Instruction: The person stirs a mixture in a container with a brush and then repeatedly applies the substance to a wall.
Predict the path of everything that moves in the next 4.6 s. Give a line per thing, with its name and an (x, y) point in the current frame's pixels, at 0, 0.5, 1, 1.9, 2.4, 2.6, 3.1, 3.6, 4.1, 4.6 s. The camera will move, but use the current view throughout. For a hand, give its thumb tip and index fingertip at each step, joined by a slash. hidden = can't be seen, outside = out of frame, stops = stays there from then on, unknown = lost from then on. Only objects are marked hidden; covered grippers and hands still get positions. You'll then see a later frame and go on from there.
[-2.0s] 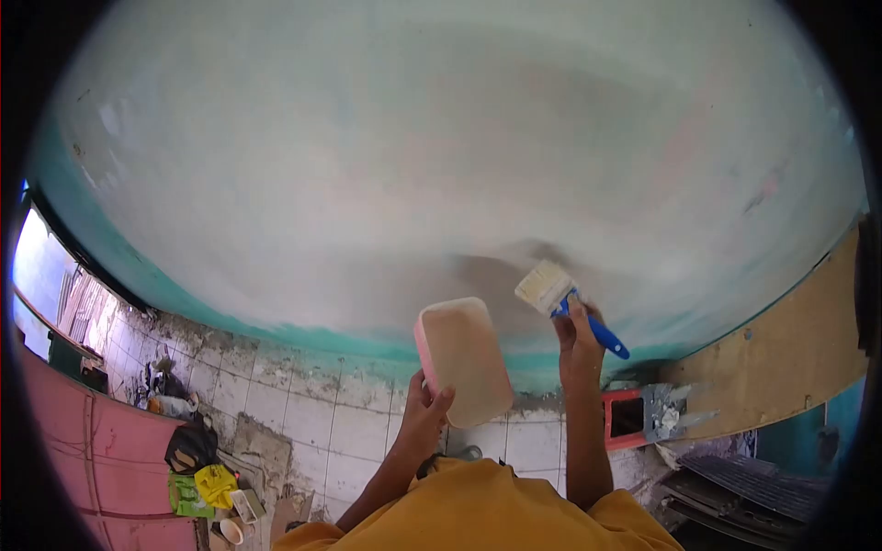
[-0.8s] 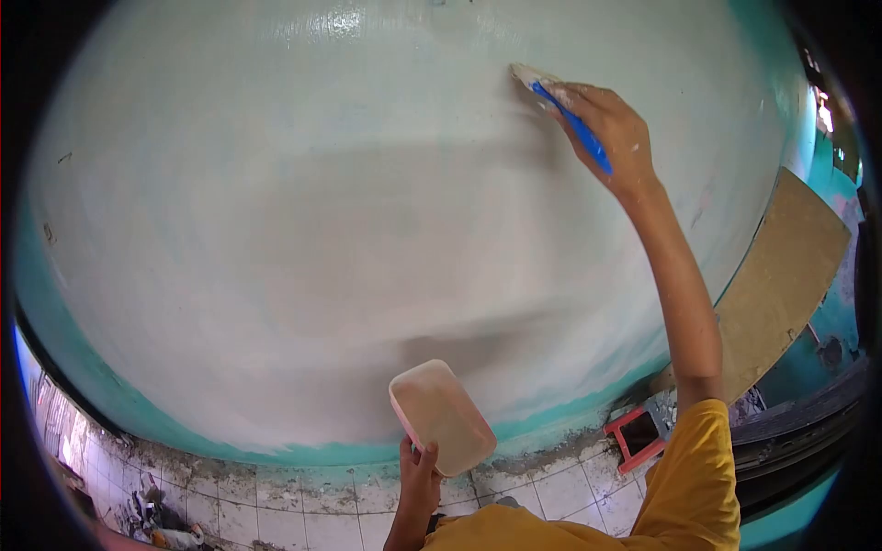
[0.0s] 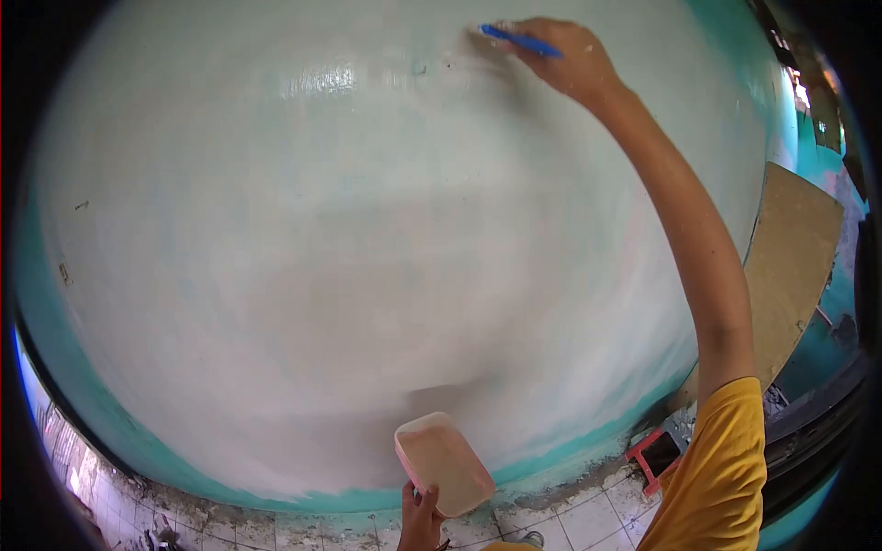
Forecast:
blue-handled paintbrush: (510, 39) (491, 138) (469, 211) (437, 151) (429, 207) (418, 105) (437, 317) (451, 368) (492, 404) (491, 460)
pink rectangular plastic container: (444, 464) (436, 468) (431, 469) (428, 474) (422, 479) (419, 478) (413, 480) (411, 476) (413, 460) (423, 458)
left hand: (434, 484)/(425, 474) (423, 488)/(419, 478) (422, 491)/(416, 482) (415, 496)/(411, 487) (413, 500)/(408, 490) (409, 501)/(404, 492) (403, 503)/(397, 495) (401, 498)/(396, 489) (406, 484)/(395, 473) (422, 485)/(407, 467)
right hand: (509, 43)/(510, 32) (491, 152)/(480, 136) (474, 203)/(467, 193) (441, 161)/(420, 146) (436, 213)/(415, 197) (433, 106)/(407, 86) (444, 323)/(428, 306) (460, 373)/(439, 359) (482, 402)/(481, 387) (477, 458)/(477, 449)

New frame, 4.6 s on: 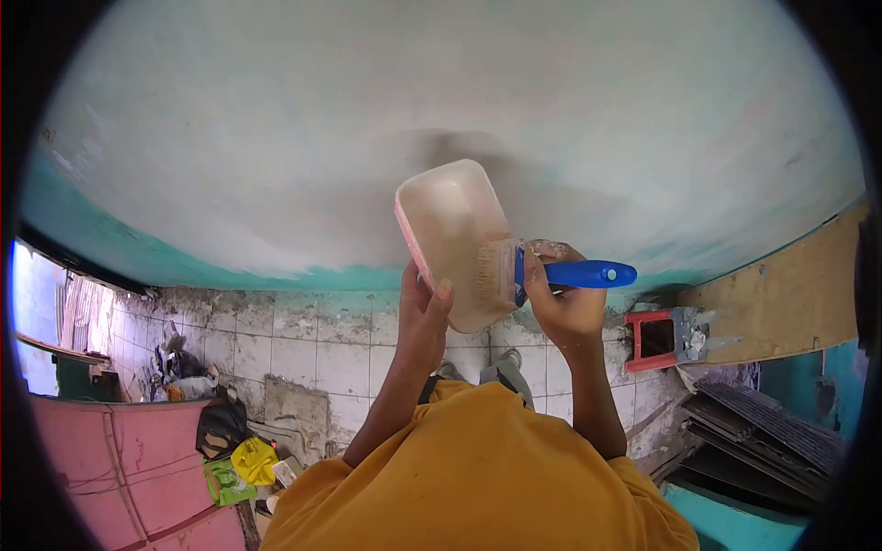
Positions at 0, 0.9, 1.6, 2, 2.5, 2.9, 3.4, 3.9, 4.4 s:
blue-handled paintbrush: (546, 273) (589, 289) (623, 266) (597, 269) (493, 47) (381, 34) hidden outside outside
pink rectangular plastic container: (453, 244) (469, 257) (516, 296) (493, 296) (346, 260) (307, 250) (312, 256) (311, 263) (324, 268)
left hand: (445, 283)/(428, 251) (471, 296)/(444, 269) (515, 336)/(483, 305) (484, 335)/(466, 311) (328, 294)/(331, 276) (284, 280)/(296, 265) (287, 283)/(303, 268) (287, 289)/(300, 275) (303, 298)/(313, 283)
right hand: (529, 265)/(531, 251) (582, 275)/(582, 267) (635, 253)/(624, 253) (610, 263)/(599, 252) (471, 43)/(484, 21) (395, 30)/(371, 13) unknown

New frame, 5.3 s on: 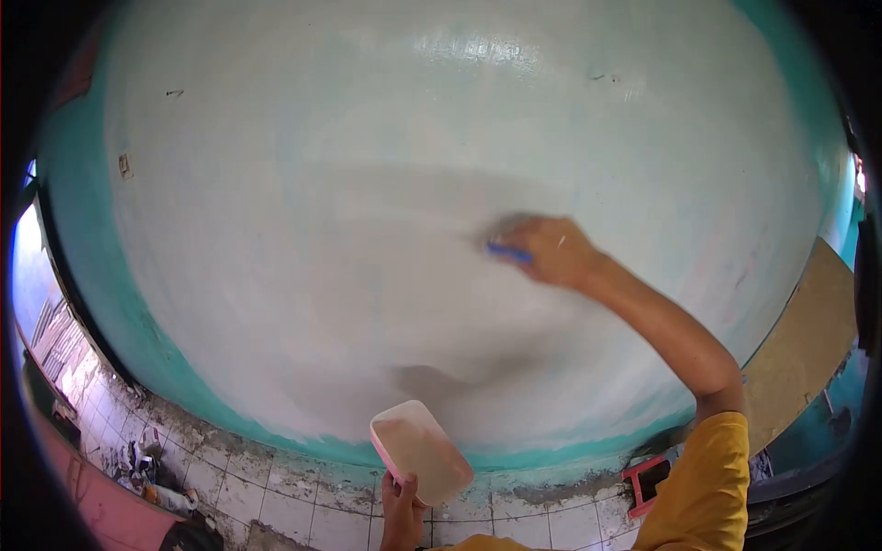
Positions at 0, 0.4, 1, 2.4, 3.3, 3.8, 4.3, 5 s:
blue-handled paintbrush: (502, 249) (539, 99) (564, 173) (512, 283) (456, 433) (464, 448) (517, 448) (482, 376)
pink rectangular plastic container: (420, 452) (429, 458) (444, 456) (402, 412) (413, 401) (417, 406) (421, 414) (371, 392)
left hand: (409, 474)/(405, 464) (419, 482)/(411, 471) (435, 477)/(427, 467) (381, 421)/(386, 417) (402, 422)/(396, 403) (408, 433)/(398, 408) (407, 434)/(400, 420) (352, 399)/(353, 389)
right hand: (513, 256)/(501, 242) (537, 101)/(541, 88) (565, 178)/(554, 158) (513, 281)/(508, 265) (444, 420)/(456, 409) (452, 435)/(464, 427) (519, 435)/(526, 431) (489, 367)/(496, 367)

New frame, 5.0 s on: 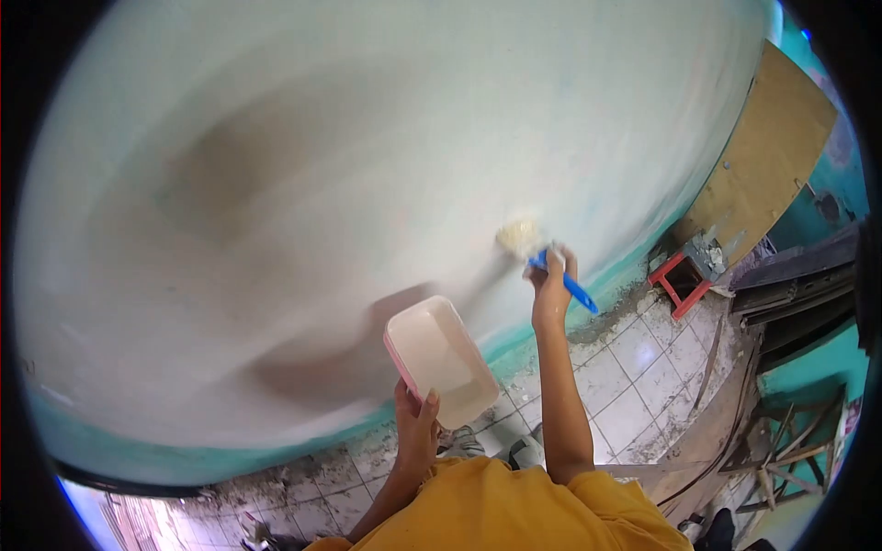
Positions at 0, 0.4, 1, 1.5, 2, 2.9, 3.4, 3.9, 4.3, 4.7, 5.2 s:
blue-handled paintbrush: (546, 263) (590, 142) (558, 220) (527, 295) (537, 228) (519, 290) (518, 214) (546, 337) (544, 414) (539, 421) (543, 428)
pink rectangular plastic container: (441, 362) (437, 368) (434, 369) (428, 368) (420, 367) (420, 366) (415, 372) (429, 361) (461, 366) (471, 385) (447, 391)
left hand: (432, 391)/(414, 370) (424, 397)/(416, 373) (420, 396)/(411, 373) (412, 394)/(407, 369) (404, 393)/(399, 370) (403, 391)/(398, 367) (398, 399)/(395, 377) (418, 394)/(405, 365) (462, 410)/(438, 368) (478, 432)/(449, 390) (449, 429)/(430, 393)
right hand: (552, 250)/(553, 244) (598, 125)/(592, 118) (564, 196)/(557, 201) (538, 278)/(535, 280) (548, 216)/(549, 206) (529, 277)/(531, 276) (533, 198)/(531, 190) (554, 323)/(561, 313) (538, 393)/(540, 387) (532, 404)/(536, 404) (552, 408)/(545, 411)

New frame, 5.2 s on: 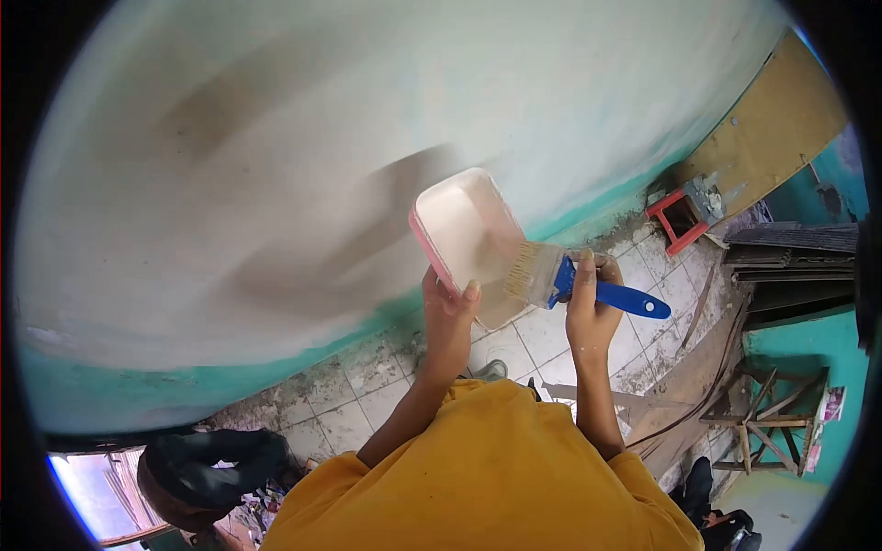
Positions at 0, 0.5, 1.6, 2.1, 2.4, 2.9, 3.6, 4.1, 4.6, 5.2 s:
blue-handled paintbrush: (577, 282) (517, 227) (467, 168) (445, 54) (451, 200) (439, 82) (439, 93) (448, 205) (456, 240) (458, 218)
pink rectangular plastic container: (471, 247) (387, 263) (349, 284) (348, 293) (352, 303) (353, 325) (340, 336) (322, 329) (313, 333) (315, 336)
left hand: (475, 286)/(450, 254) (371, 295)/(363, 268) (328, 310)/(332, 289) (328, 321)/(331, 298) (333, 331)/(335, 308) (336, 359)/(337, 333) (325, 369)/(325, 345) (303, 357)/(307, 334) (293, 359)/(298, 336) (295, 363)/(301, 340)
right hand: (587, 258)/(578, 266) (535, 208)/(523, 213) (477, 151)/(478, 144) (443, 21)/(448, 21) (457, 180)/(459, 176) (431, 56)/(472, 44) (438, 80)/(457, 74) (445, 189)/(457, 185) (460, 229)/(466, 227) (466, 216)/(463, 208)

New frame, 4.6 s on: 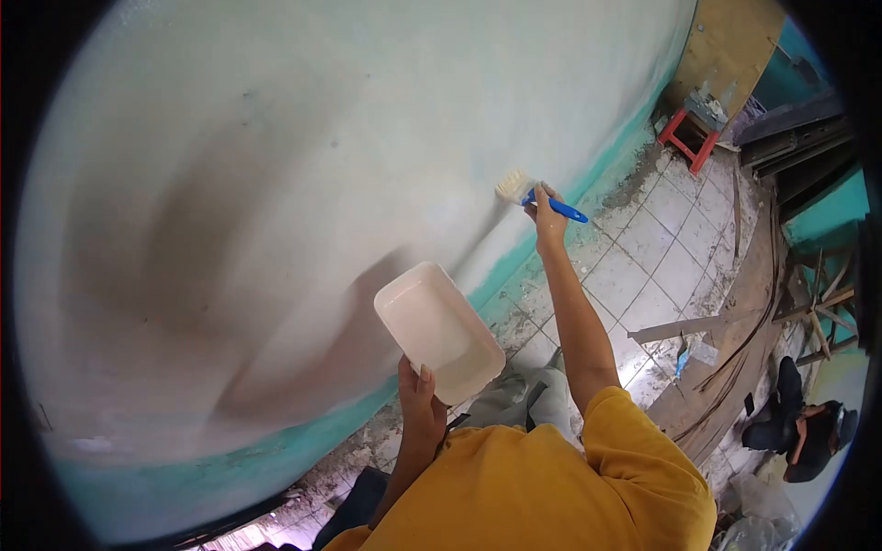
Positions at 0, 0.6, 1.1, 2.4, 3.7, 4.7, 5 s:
blue-handled paintbrush: (539, 197) (542, 169) (563, 100) (543, 151) (539, 200) (639, 227) (656, 204)
pink rectangular plastic container: (438, 332) (441, 335) (450, 331) (449, 332) (433, 312) (528, 231) (556, 240)
left hand: (427, 369)/(417, 344) (431, 371)/(422, 347) (438, 368)/(431, 343) (437, 367)/(431, 341) (417, 348)/(416, 317) (548, 266)/(502, 249) (573, 272)/(525, 262)
right hand: (543, 183)/(542, 182) (552, 163)/(542, 159) (586, 101)/(569, 93) (562, 148)/(549, 145) (555, 195)/(546, 197) (647, 195)/(641, 217) (669, 176)/(660, 195)

